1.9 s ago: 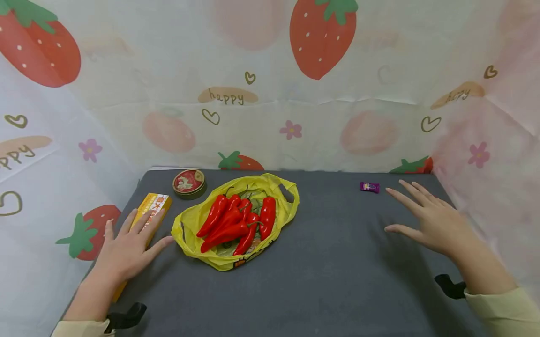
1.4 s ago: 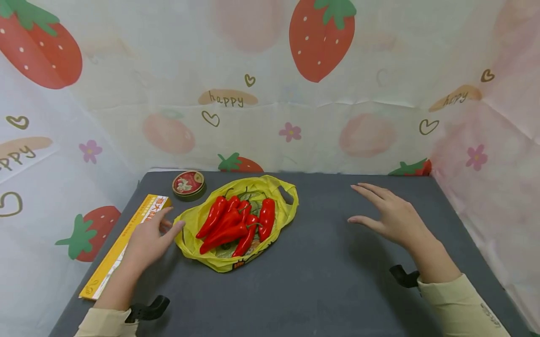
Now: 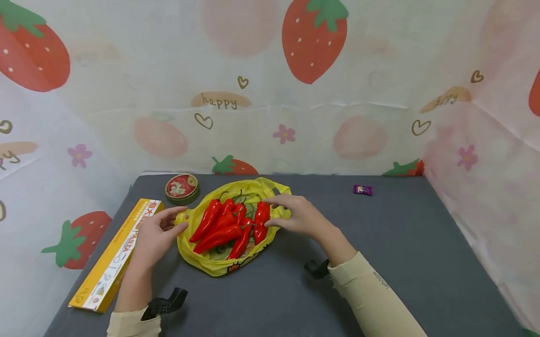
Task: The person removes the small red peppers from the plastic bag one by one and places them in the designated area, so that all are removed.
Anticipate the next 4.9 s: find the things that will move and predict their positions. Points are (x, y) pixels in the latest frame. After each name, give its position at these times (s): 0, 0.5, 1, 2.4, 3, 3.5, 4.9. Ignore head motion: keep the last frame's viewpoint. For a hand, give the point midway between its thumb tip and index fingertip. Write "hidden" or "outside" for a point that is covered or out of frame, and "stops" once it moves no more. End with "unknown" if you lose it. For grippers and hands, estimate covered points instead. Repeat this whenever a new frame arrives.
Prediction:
red chili pepper: (219, 237) (219, 237) (219, 238) (309, 225) (364, 229) (392, 231) (399, 240)
left hand: (190, 211) (185, 215) (189, 215) (191, 215) (190, 216) (182, 220) (182, 217)
right hand: (262, 212) (242, 219) (232, 227) (305, 198) (352, 202) (379, 206) (381, 214)

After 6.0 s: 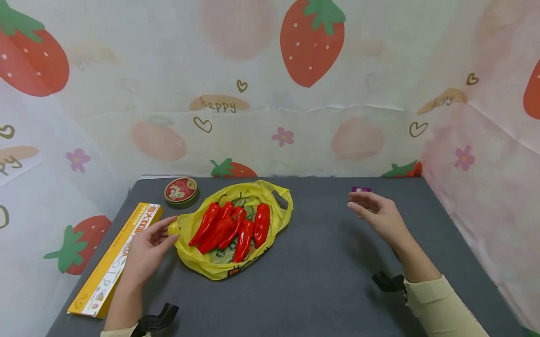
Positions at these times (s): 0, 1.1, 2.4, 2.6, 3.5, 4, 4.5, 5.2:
red chili pepper: (262, 224) (262, 224) (261, 224) (261, 225) (263, 222) (274, 220) (309, 225) (353, 226)
right hand: (340, 198) (285, 206) (256, 206) (254, 209) (259, 207) (265, 202) (296, 206) (334, 205)

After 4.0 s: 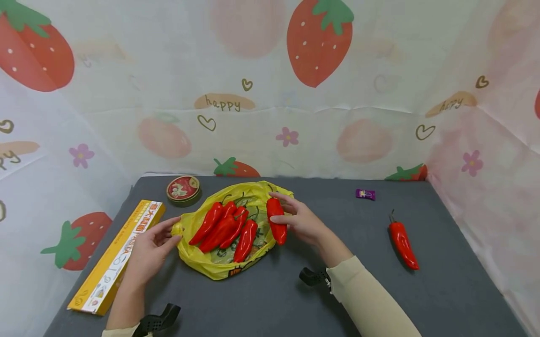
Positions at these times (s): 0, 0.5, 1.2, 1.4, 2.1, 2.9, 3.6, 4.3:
red chili pepper: (277, 221) (311, 226) (357, 228) (364, 232) (379, 240) (387, 244) (390, 244) hidden
right hand: (268, 203) (299, 207) (338, 207) (344, 208) (364, 216) (372, 223) (369, 220) (334, 212)

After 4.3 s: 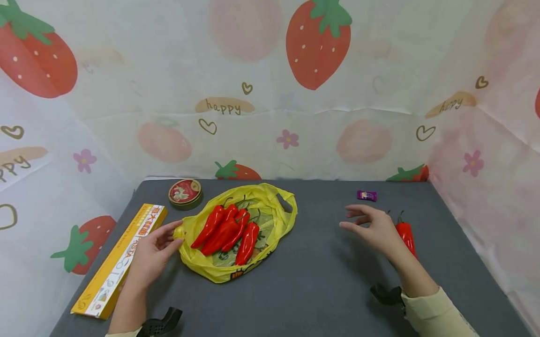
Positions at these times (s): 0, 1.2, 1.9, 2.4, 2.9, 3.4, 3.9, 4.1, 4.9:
red chili pepper: (248, 243) (248, 243) (248, 243) (247, 243) (244, 245) (249, 237) (268, 238) (280, 237) (328, 242)
right hand: (335, 213) (277, 213) (254, 219) (249, 224) (245, 225) (253, 212) (265, 215) (274, 213) (318, 216)

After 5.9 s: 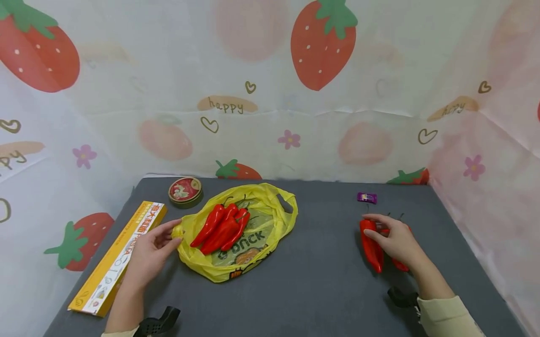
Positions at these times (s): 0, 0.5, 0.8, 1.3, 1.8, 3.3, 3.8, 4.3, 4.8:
right hand: (354, 220) (355, 225) (358, 225) (358, 226) (355, 223) (278, 211) (253, 214) (237, 216) (234, 217)

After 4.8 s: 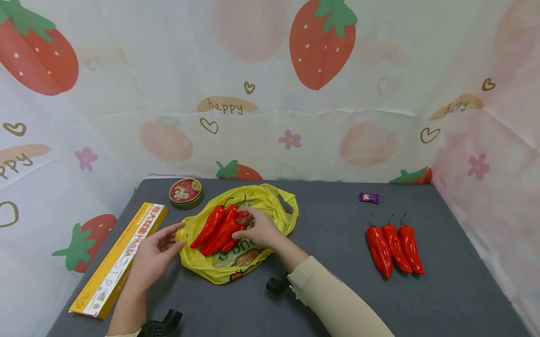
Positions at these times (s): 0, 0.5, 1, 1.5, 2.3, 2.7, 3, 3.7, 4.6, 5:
red chili pepper: (221, 237) (221, 237) (224, 236) (243, 226) (297, 225) (321, 233) (336, 242) (360, 251) (364, 251) (368, 262)
right hand: (234, 218) (230, 223) (234, 219) (249, 204) (284, 201) (310, 208) (327, 214) (345, 225) (345, 225) (323, 210)

